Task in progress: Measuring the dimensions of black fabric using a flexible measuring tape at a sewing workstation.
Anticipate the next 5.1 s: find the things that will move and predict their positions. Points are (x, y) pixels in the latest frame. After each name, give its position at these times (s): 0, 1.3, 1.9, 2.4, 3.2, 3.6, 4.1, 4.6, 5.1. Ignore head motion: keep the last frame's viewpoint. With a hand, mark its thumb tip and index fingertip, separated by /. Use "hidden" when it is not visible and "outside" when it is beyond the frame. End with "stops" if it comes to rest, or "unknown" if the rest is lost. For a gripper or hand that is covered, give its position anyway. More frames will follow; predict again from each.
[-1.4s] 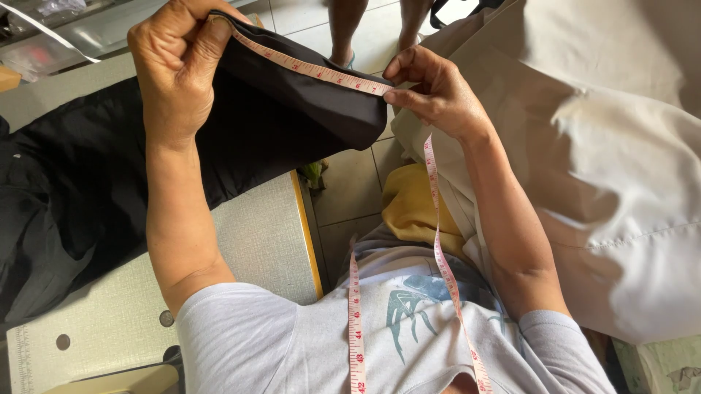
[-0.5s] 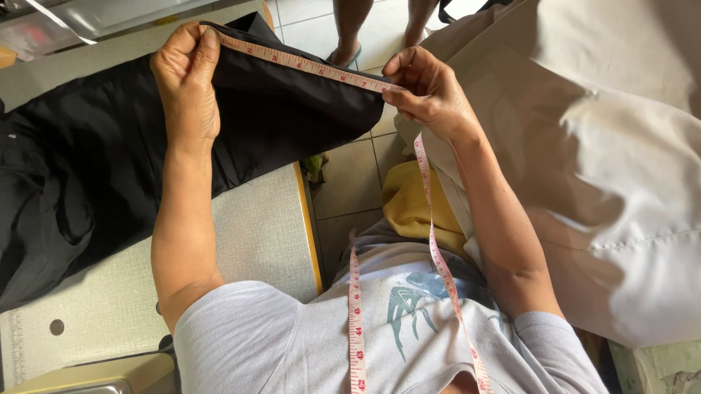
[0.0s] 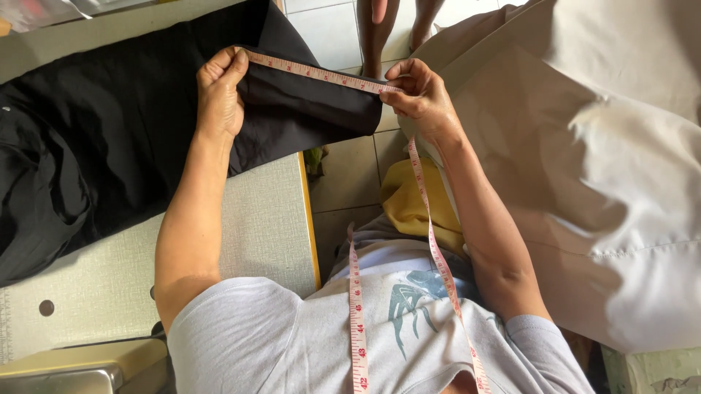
left hand: (246, 51)/(249, 59) (253, 54)/(255, 64) (255, 55)/(258, 64) (255, 55)/(256, 65) (251, 60)/(254, 58) (337, 69)/(342, 68) (361, 90)/(366, 98) (366, 92)/(364, 97) (359, 96)/(363, 99)

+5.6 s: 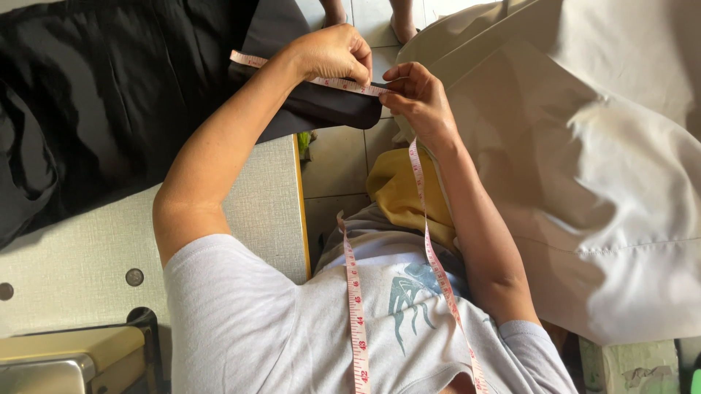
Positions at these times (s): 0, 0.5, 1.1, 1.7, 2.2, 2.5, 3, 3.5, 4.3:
black fabric trousers: (137, 104) (272, 65) (365, 117) (202, 75) (162, 90) (140, 94) (136, 93) (145, 91) (155, 92)
pink measuring tape: (429, 250) (458, 305) (429, 278) stops
red tailor's chalk: hidden hidden outside (663, 354) (540, 213) (446, 104) (404, 74) (424, 64) hidden
left hand: (363, 84)/(368, 86) (407, 86)/(405, 85) (389, 86)/(388, 84) (377, 79)/(380, 77) (395, 82)/(394, 87) (389, 78)/(390, 85) (390, 73)/(390, 80) (397, 83)/(394, 84) (397, 86)/(398, 96)
right hand: (382, 95)/(389, 80) (486, 235)/(475, 218) outside outside (616, 257)/(625, 238) (439, 113)/(451, 111) (408, 87)/(409, 82) (422, 72)/(427, 73) (418, 90)/(419, 88)

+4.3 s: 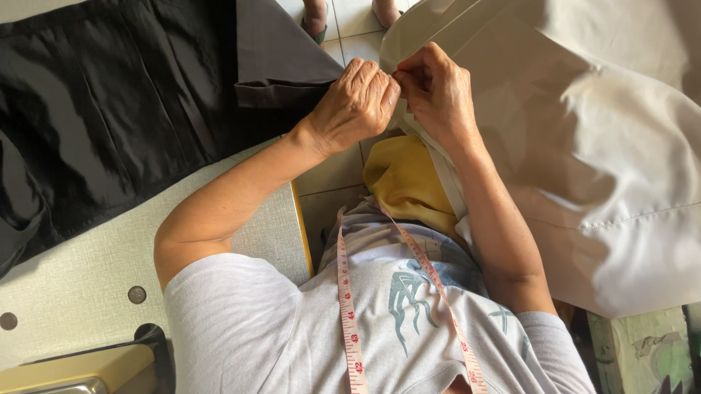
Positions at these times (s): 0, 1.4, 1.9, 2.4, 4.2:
black fabric trousers: (131, 107) hidden hidden (102, 124) (35, 141)
right hand: (404, 79)/(405, 77) outside/(698, 193) outside outside outside

